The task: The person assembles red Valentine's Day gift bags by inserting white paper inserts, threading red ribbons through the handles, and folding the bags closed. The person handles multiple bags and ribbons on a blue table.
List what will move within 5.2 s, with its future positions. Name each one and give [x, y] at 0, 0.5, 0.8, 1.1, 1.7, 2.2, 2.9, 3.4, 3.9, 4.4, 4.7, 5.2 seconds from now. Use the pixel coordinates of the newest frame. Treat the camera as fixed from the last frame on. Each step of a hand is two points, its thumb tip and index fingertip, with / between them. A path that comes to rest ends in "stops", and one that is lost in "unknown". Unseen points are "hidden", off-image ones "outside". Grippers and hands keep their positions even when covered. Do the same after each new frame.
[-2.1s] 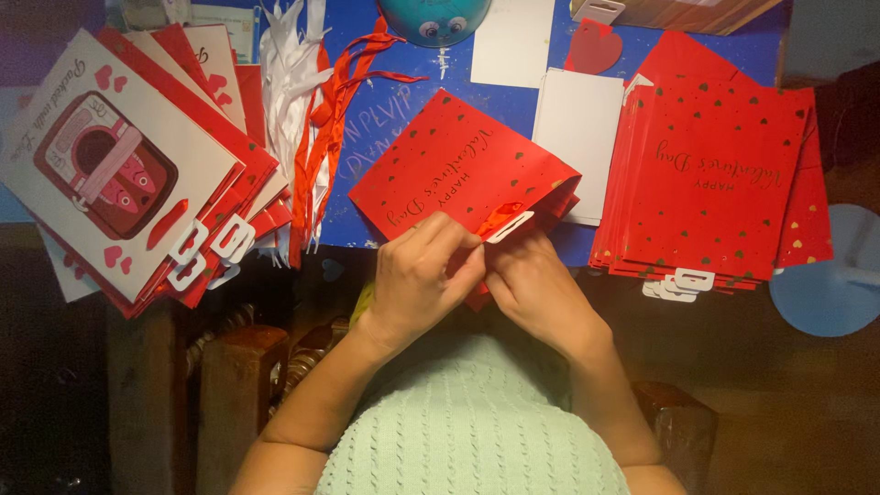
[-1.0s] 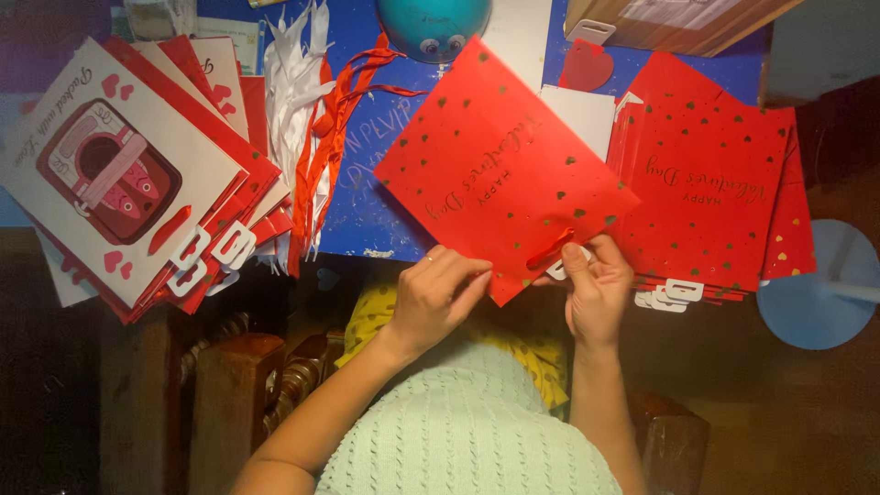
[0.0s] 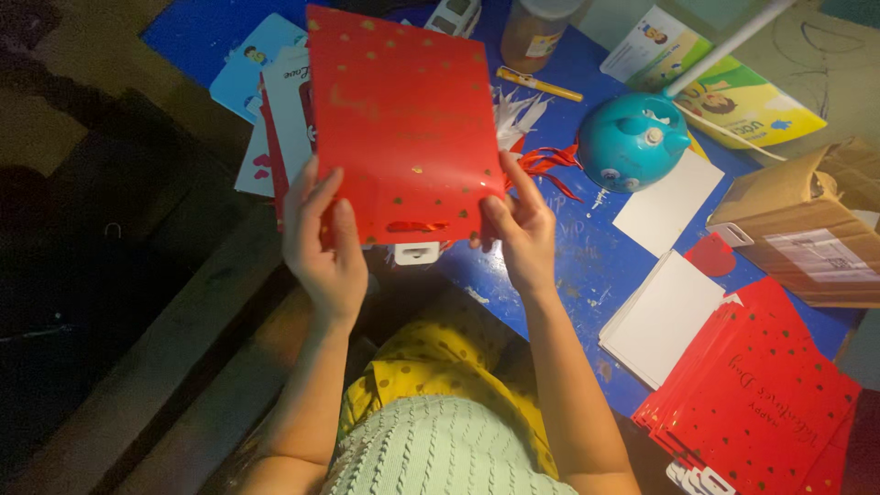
red Valentine's gift bag: [404, 131] [354, 137] [344, 134] stops
red Valentine's gift bag: [767, 399] [767, 399] [767, 399] [767, 399] [767, 399] [756, 412] [744, 398] [801, 360] [714, 399] [660, 353] [602, 326] [602, 321]
left hand: [346, 206]/[338, 175] [394, 207]/[397, 185] [490, 262]/[504, 247] [546, 288]/[567, 271] [628, 351]/[662, 343] [650, 411]/[693, 397] [657, 427]/[670, 410] [692, 393]/[708, 387] [603, 431]/[619, 431] [601, 381]/[616, 357] [564, 297]/[582, 289] [575, 283]/[582, 280]
right hand: [490, 203]/[504, 160] [455, 223]/[454, 189] [503, 252]/[504, 220] [556, 276]/[559, 245] [650, 350]/[673, 326] [689, 412]/[720, 404] [729, 459]/[766, 467] [700, 429]/[699, 414] [680, 354]/[679, 347] [579, 319]/[581, 310] [544, 298]/[549, 288] [548, 296]/[559, 282]

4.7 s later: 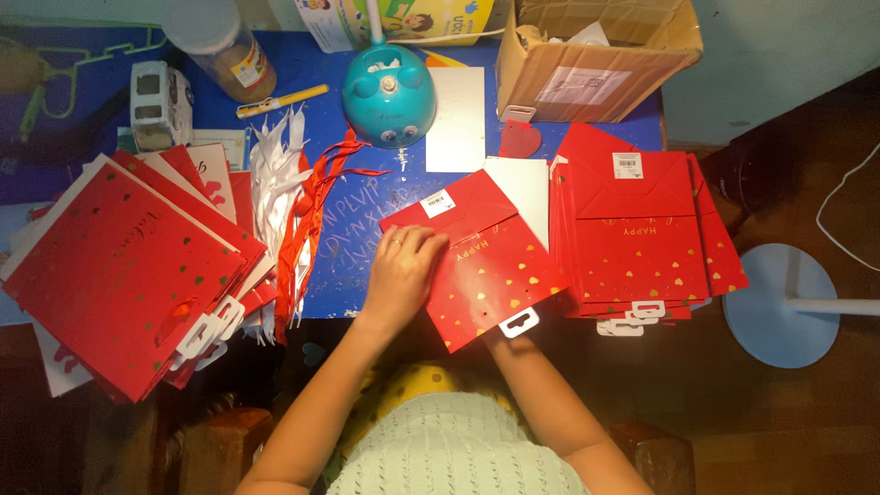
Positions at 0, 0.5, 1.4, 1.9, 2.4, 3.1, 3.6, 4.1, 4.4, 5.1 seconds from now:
red Valentine's gift bag: [477, 258] [474, 256] [468, 259] [474, 261] [469, 260] [469, 262] [469, 255] [473, 257] [480, 241] [433, 199]
left hand: [438, 257]/[445, 240] [440, 238]/[443, 231] [464, 242]/[459, 238] [448, 227]/[446, 226] [379, 152]/[380, 149] [361, 127]/[351, 101] [495, 339]/[502, 275] [489, 332]/[507, 294] [521, 306]/[527, 276] [408, 220]/[415, 202]
right hand: [437, 264]/[436, 251] [436, 260]/[439, 242] [434, 255]/[435, 231] [439, 259]/[444, 234] [433, 256]/[441, 228] [436, 263]/[446, 232] [430, 301]/[430, 273] [432, 296]/[430, 275] [431, 294]/[427, 277] [435, 271]/[427, 256]

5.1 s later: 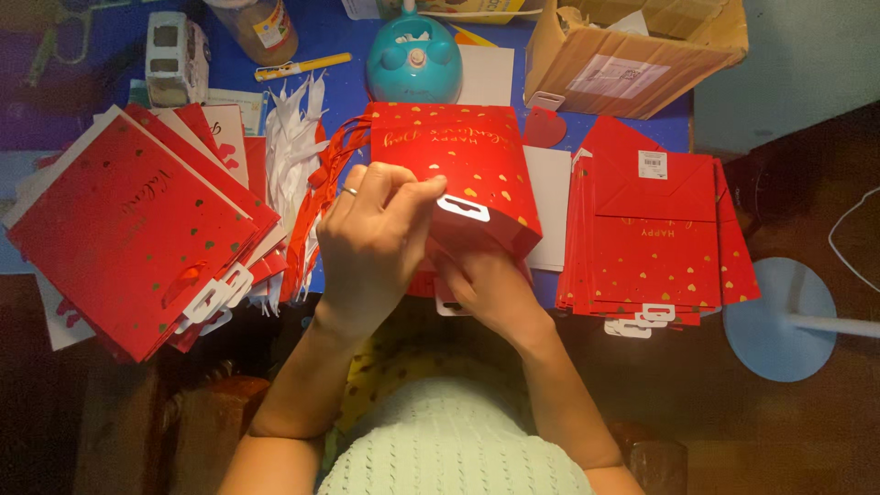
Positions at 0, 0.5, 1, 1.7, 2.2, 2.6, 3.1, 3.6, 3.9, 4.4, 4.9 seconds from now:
red Valentine's gift bag: [451, 182] [462, 193] [458, 162] [480, 182] [458, 137] stops
left hand: [429, 200]/[440, 182] [406, 191]/[420, 173] [453, 188]/[461, 133] [473, 172]/[473, 126] [501, 198]/[495, 150] [521, 266]/[537, 246] [480, 259]/[502, 216] [483, 252]/[494, 230] stops
right hand: [447, 256]/[441, 240] [509, 242]/[505, 220] [467, 234]/[478, 207] [509, 245]/[545, 202] [502, 233]/[538, 191] [504, 236]/[540, 195] [500, 271]/[527, 210] [517, 248]/[531, 212] [512, 257]/[526, 221] [510, 260]/[520, 233] [528, 253]/[519, 227]

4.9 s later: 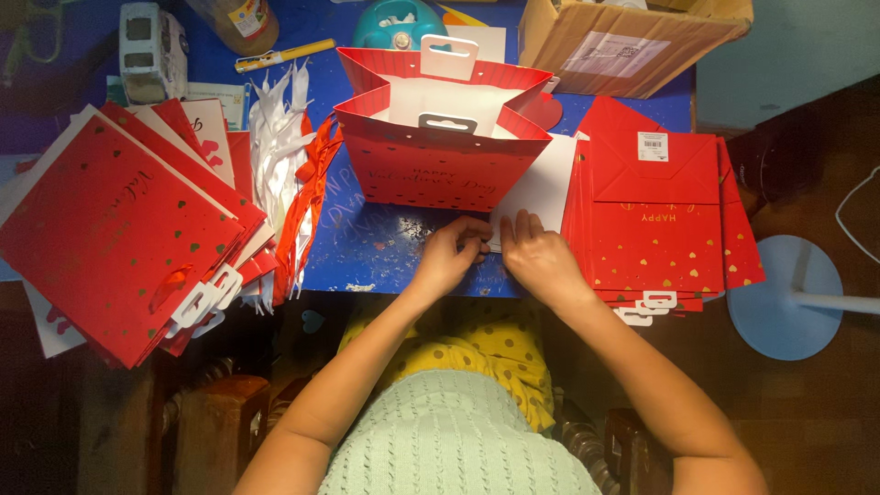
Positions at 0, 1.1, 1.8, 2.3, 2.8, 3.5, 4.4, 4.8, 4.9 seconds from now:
red Valentine's gift bag: [444, 133] [444, 133] [447, 140] [434, 197] [425, 208] [433, 217] [448, 249] [434, 223] [416, 224]
white paper insert: [536, 188] [748, 108] [452, 152] [369, 207] hidden hidden hidden hidden hidden
left hand: [478, 238]/[489, 227] [480, 183]/[479, 149] [421, 187]/[421, 173] [433, 255]/[435, 244] [444, 299]/[441, 299] [454, 317]/[451, 310] [454, 349]/[451, 339] [432, 313]/[436, 301] [427, 301]/[432, 290]
right hand: [526, 242]/[516, 217] [647, 172]/[665, 180] [529, 122]/[526, 120] [528, 172]/[524, 159] [464, 184]/[463, 170] [442, 198]/[440, 198] [424, 258]/[428, 255] [420, 248]/[422, 241] [437, 227]/[426, 199]

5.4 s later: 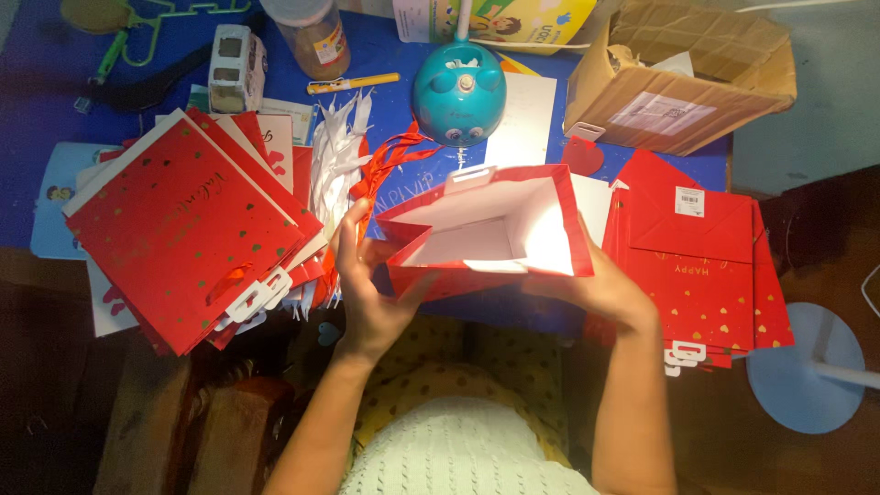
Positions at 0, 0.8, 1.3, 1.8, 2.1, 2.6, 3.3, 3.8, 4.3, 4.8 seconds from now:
red Valentine's gift bag: [484, 234] [464, 227] [461, 247] [473, 222] [483, 254] [461, 263] [460, 260] [460, 261] [460, 258] [452, 261]
red ribbon: hidden hidden hidden hidden hidden hidden hidden hidden [374, 197] [413, 229]
left hand: [434, 273]/[359, 219] [423, 260]/[400, 228] [418, 272]/[397, 252] [413, 265]/[392, 223] [405, 272]/[435, 241] [452, 267]/[441, 226] [458, 251]/[439, 219] [435, 189]/[433, 170] [448, 185]/[447, 181] [479, 237]/[480, 232]
right hand: [532, 290]/[544, 204] [519, 258]/[514, 251] [516, 263]/[524, 238] [536, 255]/[537, 249] [592, 226]/[555, 205] [465, 246]/[473, 210] [463, 251]/[460, 216] [475, 245]/[469, 233] [478, 237]/[473, 227] [504, 221]/[493, 220]

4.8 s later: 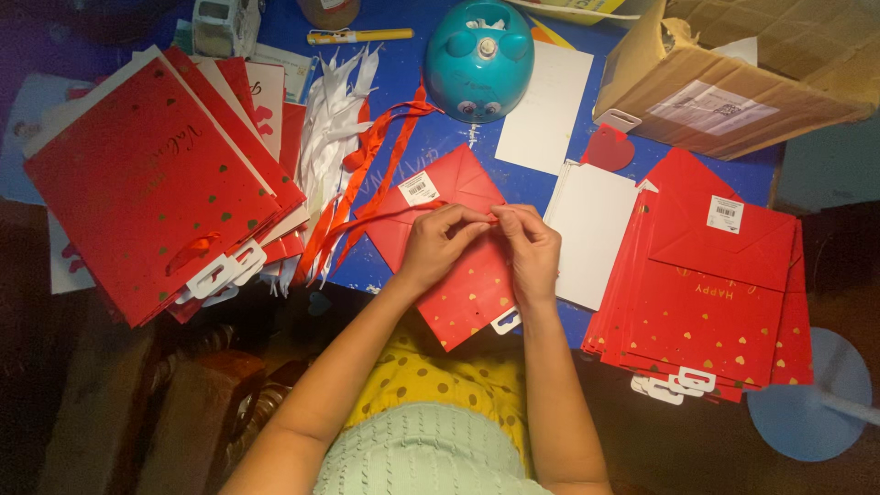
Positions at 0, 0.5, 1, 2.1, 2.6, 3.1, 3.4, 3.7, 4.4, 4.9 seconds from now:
red Valentine's gift bag: [448, 250] [457, 246] [453, 231] [457, 208] stops
red ribbon: [410, 210] [632, 287] [584, 292] [576, 303] [571, 312] [580, 305] [492, 248] [473, 237] [484, 263] [481, 259]
left hand: [480, 227]/[483, 221] [440, 237]/[438, 232] [475, 301]/[479, 264] [480, 251]/[482, 249] [487, 254]/[490, 243] [488, 252]/[488, 247] [449, 217]/[454, 215] [421, 206]/[428, 204] [514, 214]/[512, 216] [517, 213]/[511, 219]
right hand: [511, 213]/[499, 209] [854, 314]/[818, 294] [699, 266]/[700, 256] [497, 259]/[501, 255] [498, 260]/[505, 255] [497, 264]/[515, 238] [506, 268]/[508, 244] [508, 268]/[502, 249] [545, 240]/[543, 215] [541, 236]/[524, 218]

